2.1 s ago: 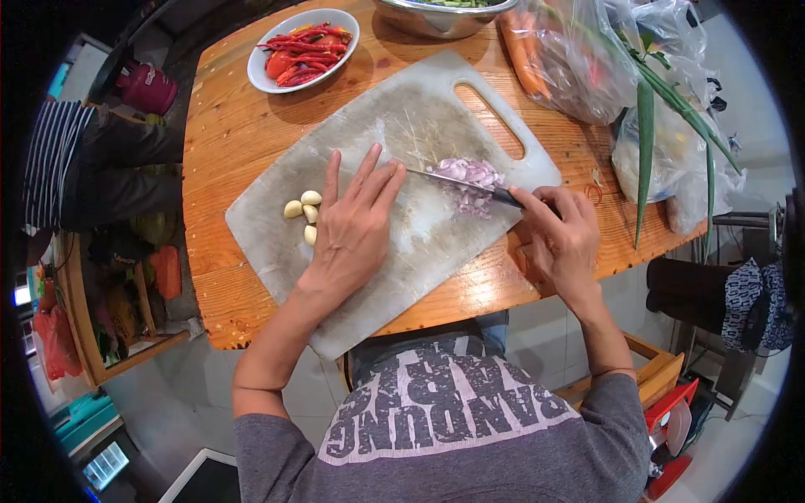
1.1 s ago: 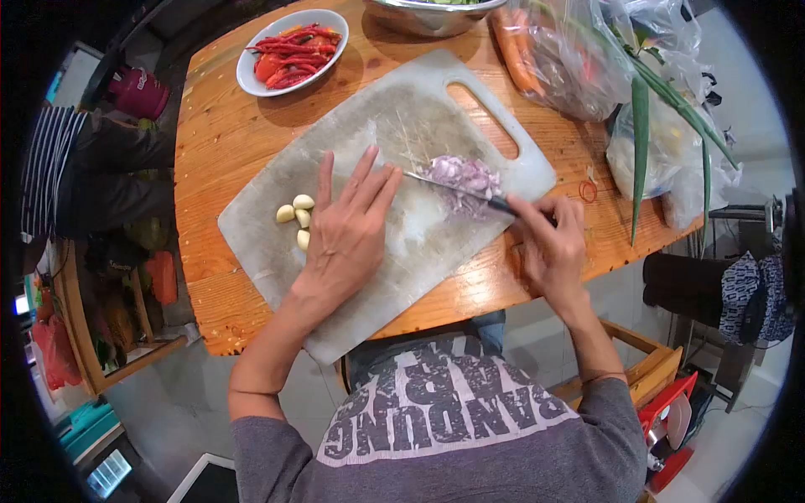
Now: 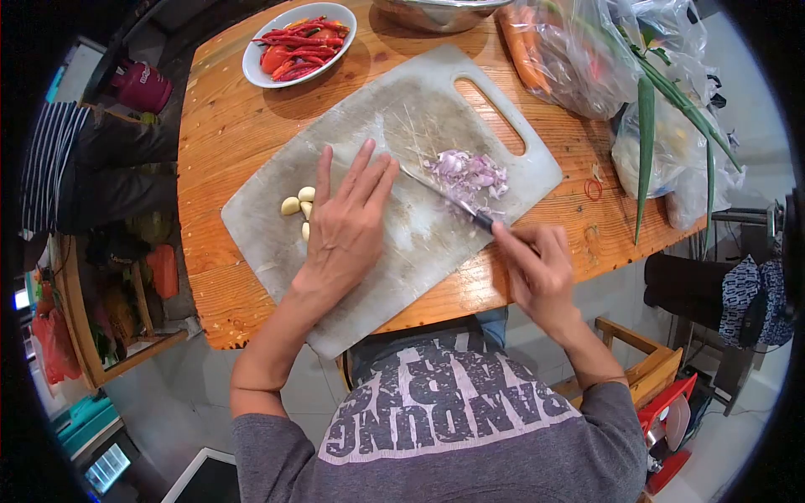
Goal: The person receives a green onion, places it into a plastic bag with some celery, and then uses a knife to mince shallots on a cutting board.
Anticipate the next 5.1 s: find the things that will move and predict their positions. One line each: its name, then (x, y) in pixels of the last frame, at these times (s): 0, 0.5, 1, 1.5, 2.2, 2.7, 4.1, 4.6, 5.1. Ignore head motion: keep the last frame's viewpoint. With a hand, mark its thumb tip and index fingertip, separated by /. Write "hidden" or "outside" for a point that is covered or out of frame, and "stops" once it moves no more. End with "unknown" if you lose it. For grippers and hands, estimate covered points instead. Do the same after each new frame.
black-handled kitchen knife: (467, 211) (475, 190) (480, 175) (478, 187) (483, 188) (471, 200) (476, 182) (476, 209) (462, 224)
left hand: (359, 208)/(392, 162) (364, 202)/(393, 156) (368, 200)/(399, 150) (368, 199)/(396, 147) (373, 207)/(401, 151) (370, 204)/(396, 149) (365, 206)/(395, 145) (375, 208)/(399, 156) (377, 208)/(392, 157)
right hand: (520, 253)/(504, 222) (532, 229)/(513, 196) (538, 208)/(517, 177) (527, 222)/(509, 190) (528, 227)/(511, 193) (517, 243)/(500, 211) (525, 221)/(509, 191) (518, 249)/(503, 215) (499, 263)/(486, 234)

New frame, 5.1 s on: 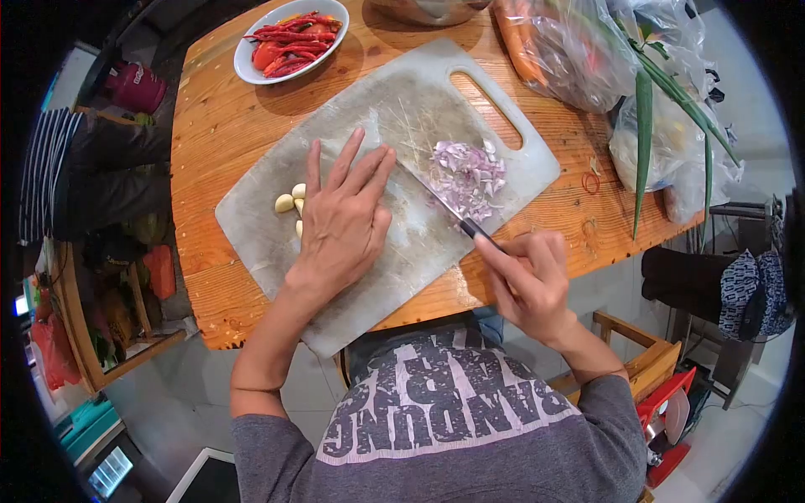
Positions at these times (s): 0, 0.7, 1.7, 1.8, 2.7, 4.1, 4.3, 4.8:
black-handled kitchen knife: (458, 219) (462, 230) (474, 192) (484, 189) (487, 189) (492, 173) (487, 178) (481, 185)
left hand: (371, 204)/(386, 152) (372, 211)/(399, 154) (371, 213)/(394, 155) (372, 219)/(396, 162) (380, 222)/(404, 164) (383, 218)/(408, 156) (381, 220)/(405, 158) (372, 219)/(398, 161)
right hand: (496, 258)/(483, 229) (494, 266)/(486, 240) (528, 221)/(511, 191) (536, 225)/(519, 196) (535, 210)/(519, 185) (539, 193)/(526, 170) (534, 202)/(520, 178) (528, 219)/(512, 189)

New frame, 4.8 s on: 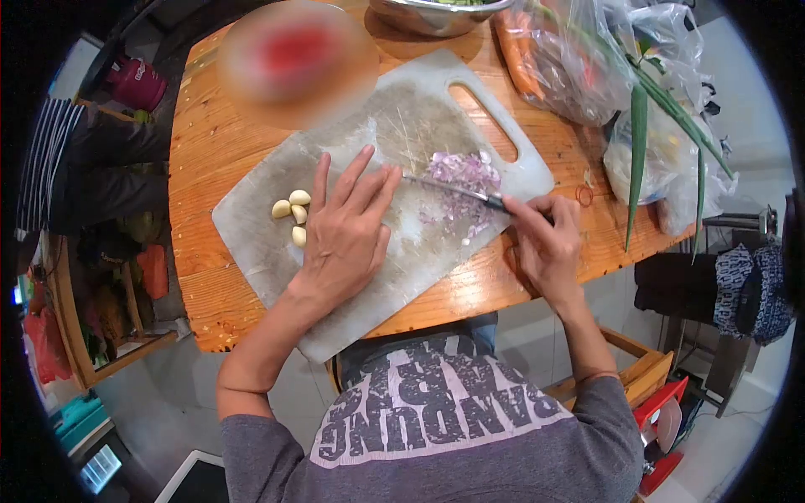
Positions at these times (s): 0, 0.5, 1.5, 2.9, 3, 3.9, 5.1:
black-handled kitchen knife: (477, 196) (474, 202) (486, 198) (486, 196) (485, 199) (514, 217) (470, 259)
left hand: (368, 227)/(396, 170) (367, 222)/(395, 169) (367, 221)/(403, 163) (454, 263)/(470, 199) (460, 264)/(479, 198) (463, 265)/(476, 198) (409, 183)/(426, 167)
right hand: (522, 230)/(507, 201) (519, 240)/(504, 211) (529, 224)/(519, 198) (523, 225)/(522, 200) (523, 228)/(522, 201) (552, 247)/(551, 222) (515, 279)/(512, 256)

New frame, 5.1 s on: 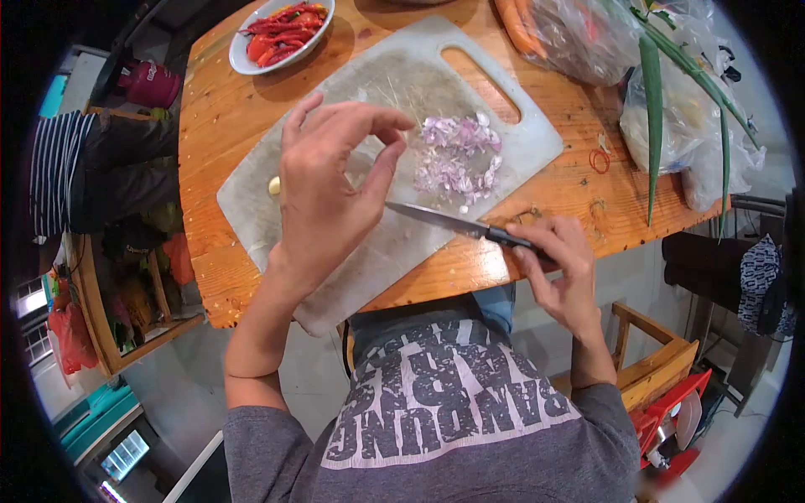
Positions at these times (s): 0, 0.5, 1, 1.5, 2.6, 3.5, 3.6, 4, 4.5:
black-handled kitchen knife: (472, 229) (463, 238) (487, 180) (486, 198) (466, 166) (503, 117) (501, 122) (476, 145) (477, 138)
pile of chopped purple shallots: (458, 158) (458, 158) (458, 158) (458, 158) (458, 158) (458, 158) (458, 158) (433, 153) (435, 156)
left hand: (390, 148)/(404, 129) (349, 179)/(371, 152) (370, 208)/(379, 183) (433, 268)/(429, 258) (431, 242)/(437, 235) (408, 180)/(416, 168) (400, 181)/(414, 163) (379, 241)/(357, 204) (395, 266)/(363, 219)
right hand: (522, 252)/(516, 225) (519, 254)/(508, 230) (540, 202)/(533, 177) (539, 210)/(527, 187) (518, 188)/(509, 164) (543, 152)/(539, 125) (542, 156)/(537, 129) (537, 173)/(524, 145) (538, 158)/(521, 132)

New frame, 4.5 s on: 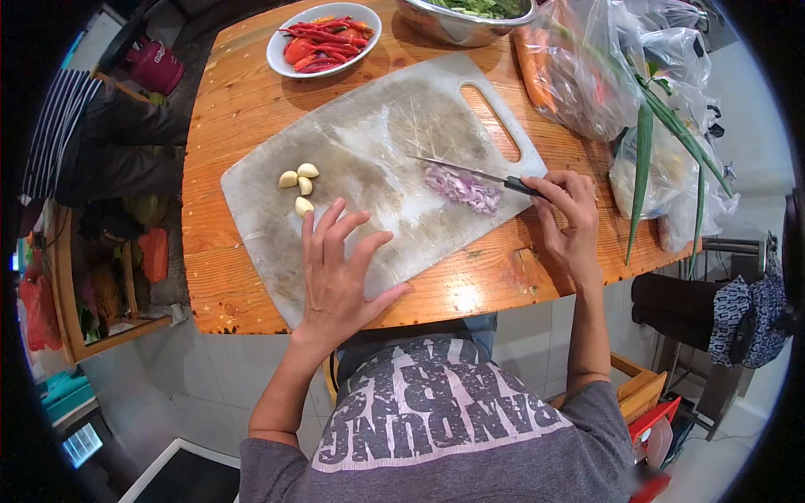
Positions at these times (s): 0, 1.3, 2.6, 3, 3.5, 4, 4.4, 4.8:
black-handled kitchen knife: (491, 177) (493, 195) (435, 126) (461, 158) (514, 174) (501, 193) (497, 168) (471, 227)
white plastic cutting board: (384, 182) (384, 182) (384, 182) (384, 182) (384, 182) (378, 186) (381, 193) (388, 202)
pile of chopped purple shallots: (463, 189) (439, 191) (470, 193) stops
left hand: (403, 286)/(384, 237) (367, 280)/(350, 238) (341, 244)/(341, 218) (337, 240)/(337, 212) (365, 263)/(363, 234) (281, 256)/(260, 224) (283, 290)/(263, 245) (300, 297)/(267, 255)
right hand: (540, 200)/(531, 177) (538, 187)/(525, 171) (490, 122)/(472, 107) (517, 145)/(500, 130) (558, 203)/(555, 179) (537, 230)/(537, 206) (531, 204)/(533, 184) (512, 261)/(516, 234)

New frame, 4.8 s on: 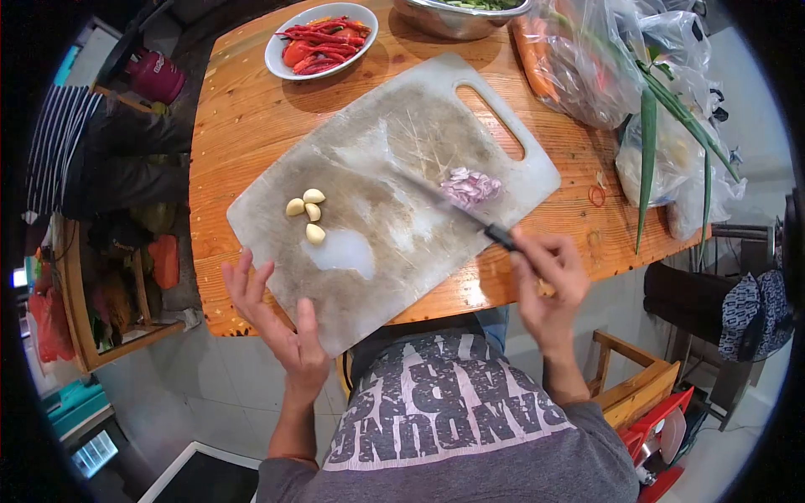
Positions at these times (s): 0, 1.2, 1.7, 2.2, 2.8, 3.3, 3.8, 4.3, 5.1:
black-handled kitchen knife: (474, 221) (479, 209) (479, 213) (482, 198) (487, 188) (484, 196) (485, 209) (476, 223) (493, 198)
left hand: (305, 298)/(271, 258) (408, 228)/(411, 161) (412, 229)/(409, 160) (410, 226)/(411, 159) (408, 221)/(409, 155) (402, 225)/(411, 157) (398, 229)/(418, 158) stops
right hand: (517, 254)/(519, 227) (521, 249)/(513, 213) (517, 252)/(505, 217) (524, 233)/(511, 201) (528, 214)/(514, 186) (530, 235)/(513, 207) (524, 255)/(511, 220) (504, 267)/(497, 237) (535, 231)/(521, 198)

